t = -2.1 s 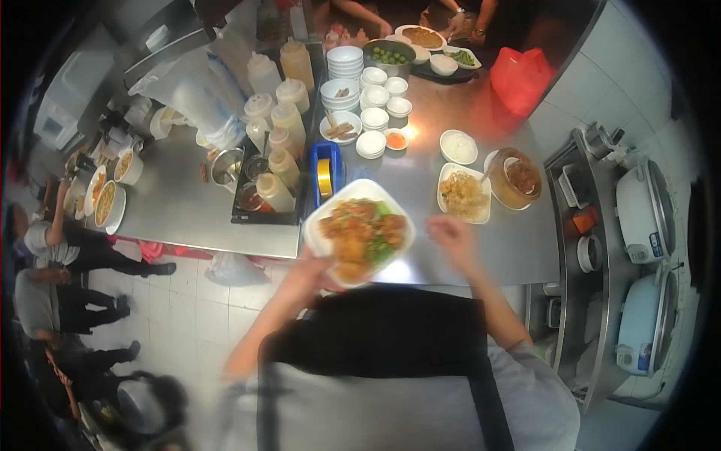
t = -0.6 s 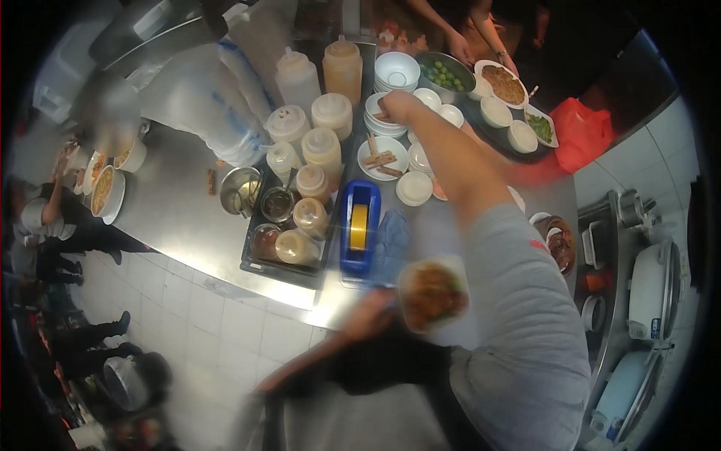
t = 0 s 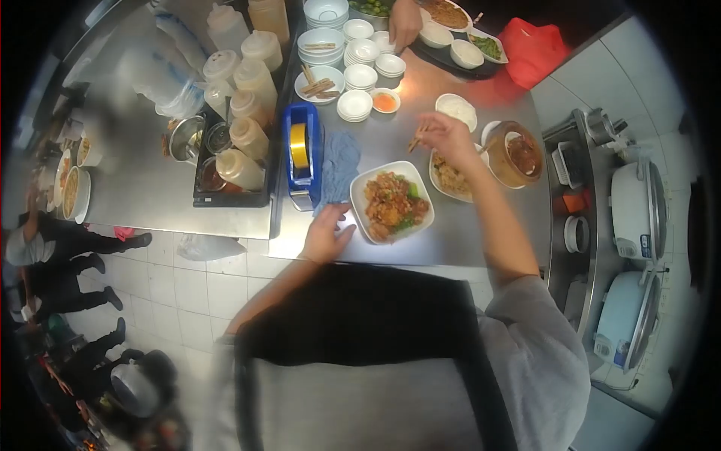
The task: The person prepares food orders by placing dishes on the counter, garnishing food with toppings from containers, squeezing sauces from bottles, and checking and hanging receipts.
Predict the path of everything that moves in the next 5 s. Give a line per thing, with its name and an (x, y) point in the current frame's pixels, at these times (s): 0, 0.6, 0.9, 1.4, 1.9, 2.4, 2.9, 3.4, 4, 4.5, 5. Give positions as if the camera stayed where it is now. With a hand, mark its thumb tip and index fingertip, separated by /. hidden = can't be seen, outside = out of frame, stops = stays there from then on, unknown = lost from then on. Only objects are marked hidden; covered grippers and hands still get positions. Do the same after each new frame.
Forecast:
square white plate of stir-fry with broccoli: (391, 202) (398, 196) (494, 93) (501, 97) (518, 95) (501, 91) stops
white paper receipt: hidden hidden hidden hidden hidden hidden hidden (26, 240) (70, 156) (86, 128) (88, 130)
wooden clothespin: (416, 139) (428, 161) (531, 70) (522, 78) hidden hidden hidden hidden hidden hidden hidden
wooden clothespin: (422, 132) (453, 160) (480, 151) (480, 151) hidden hidden hidden hidden hidden hidden hidden
left hand: (352, 228)/(349, 204) (371, 201)/(373, 181) (486, 87)/(483, 80) (503, 91)/(502, 93) (530, 110)/(531, 104) (193, 298)/(181, 274) (126, 317)/(117, 301) (51, 249)/(39, 243) (83, 229)/(83, 225) (77, 257)/(77, 254) (50, 226)/(52, 228)
right hand: (419, 135)/(417, 120) (475, 168)/(473, 156) (544, 207)/(546, 197) (495, 232)/(510, 223) (495, 235)/(506, 226) (541, 3)/outside unknown

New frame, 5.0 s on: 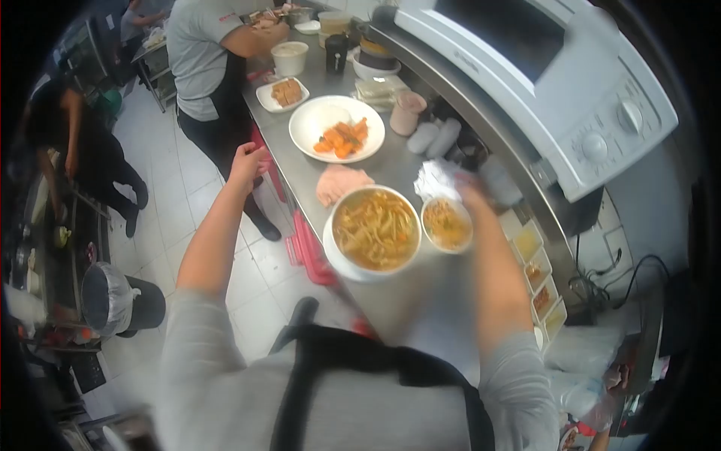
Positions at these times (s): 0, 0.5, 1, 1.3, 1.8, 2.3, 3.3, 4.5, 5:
square white plate of sliced fried rolls: (283, 94) (284, 95) (326, 182) (399, 329) outside outside outside outside outside
left hand: (264, 147)/(255, 145) (269, 106)/(275, 107) unknown
right hand: (455, 186)/(455, 175) (451, 209)/(459, 198) unknown

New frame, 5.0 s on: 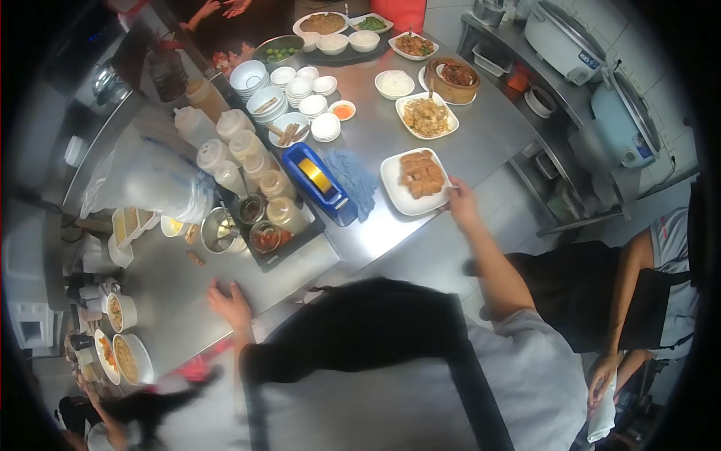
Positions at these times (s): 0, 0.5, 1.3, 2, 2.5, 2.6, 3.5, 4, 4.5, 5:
square white plate of sliced fried rolls: (416, 180) (410, 178) (353, 12) (344, 51) (343, 60) (342, 60) (335, 48) stops
small white sauce dish: (324, 85) (324, 85) (324, 85) (324, 85) (324, 85) (324, 85) (303, 64) (302, 66) (344, 74) (336, 54)
right hand: (450, 190)/(448, 178) (440, 186)/(437, 180) (390, 20)/(382, 23) (353, 65)/(369, 67) (349, 79)/(349, 81) (346, 83)/(346, 83) (312, 71)/(309, 66) (307, 69)/(309, 66) (349, 64)/(348, 63) (338, 45)/(337, 47)

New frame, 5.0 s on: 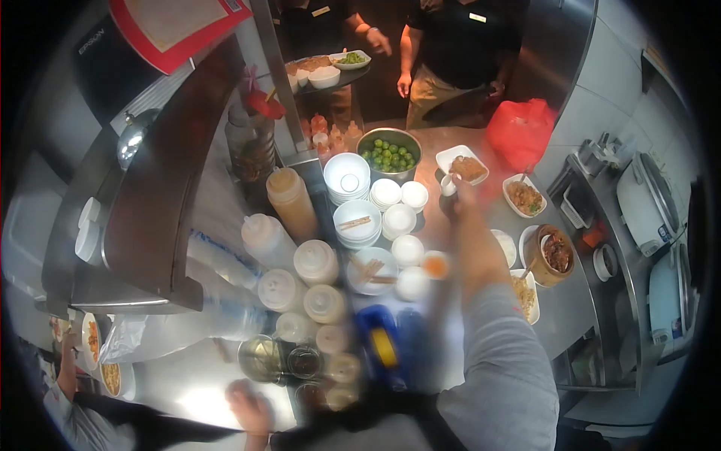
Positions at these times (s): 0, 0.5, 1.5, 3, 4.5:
small white sauce dish: (449, 184) (424, 223) (427, 227) hidden hidden
squeeze bottle of orange-brown sauce: (292, 202) (292, 202) (512, 200) (406, 164) hidden
right hand: (454, 173)/(452, 172) (423, 226)/(426, 217) (472, 208)/(466, 196) (400, 175)/(417, 134) unknown

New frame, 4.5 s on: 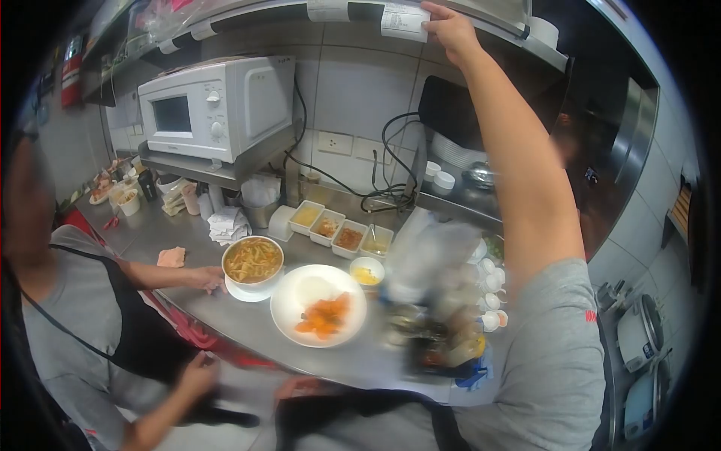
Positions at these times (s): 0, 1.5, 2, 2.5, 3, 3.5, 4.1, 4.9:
white paper receipt: (404, 21) (273, 328) (226, 212) hidden hidden hidden hidden hidden
left hand: (313, 391)/(312, 379) (266, 324)/(246, 292) (217, 198)/(213, 193) (214, 218)/(206, 213) (234, 270)/(216, 267) (257, 326)/(237, 318) (271, 316)/(262, 309) (259, 314)/(255, 304)
right hand: (424, 27)/(421, 7) (305, 362)/(292, 337) (376, 351)/(374, 333) (380, 353)/(376, 337) (371, 381)/(364, 371) (372, 392)/(366, 383) (380, 388)/(375, 382) (376, 379)/(371, 373)

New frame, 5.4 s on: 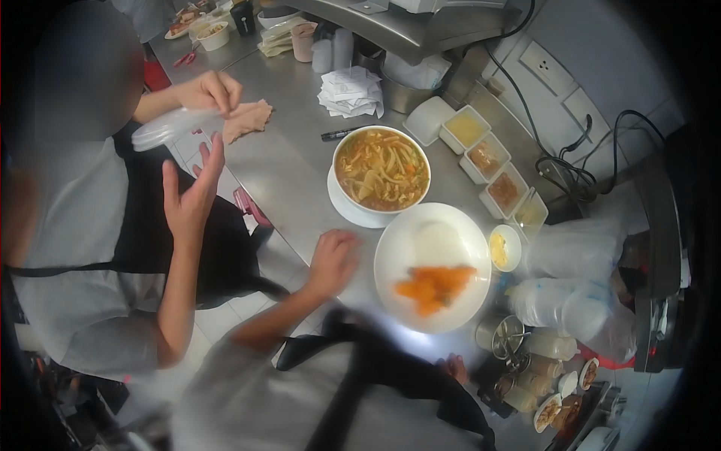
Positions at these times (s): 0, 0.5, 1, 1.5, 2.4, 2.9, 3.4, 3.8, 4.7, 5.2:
large round plate of rice and orange pieces: (433, 267) (433, 267) (431, 277) (437, 304) (440, 291) stops
white paper receipt: hidden hidden hidden hidden hidden hidden (331, 276) (341, 288) (345, 271) (346, 268)
left hand: (356, 257)/(358, 243) (358, 257)/(359, 243) (382, 286)/(377, 260) (382, 286)/(386, 267) (357, 267)/(357, 255) (387, 311)/(390, 293) (305, 273)/(332, 265) (332, 275)/(342, 261) (323, 269)/(333, 257) (318, 265)/(328, 257)
right hand: (439, 368)/(443, 359) (442, 367)/(444, 362) (450, 356)/(457, 344) (441, 367)/(436, 357) (597, 401)/(604, 385) unknown

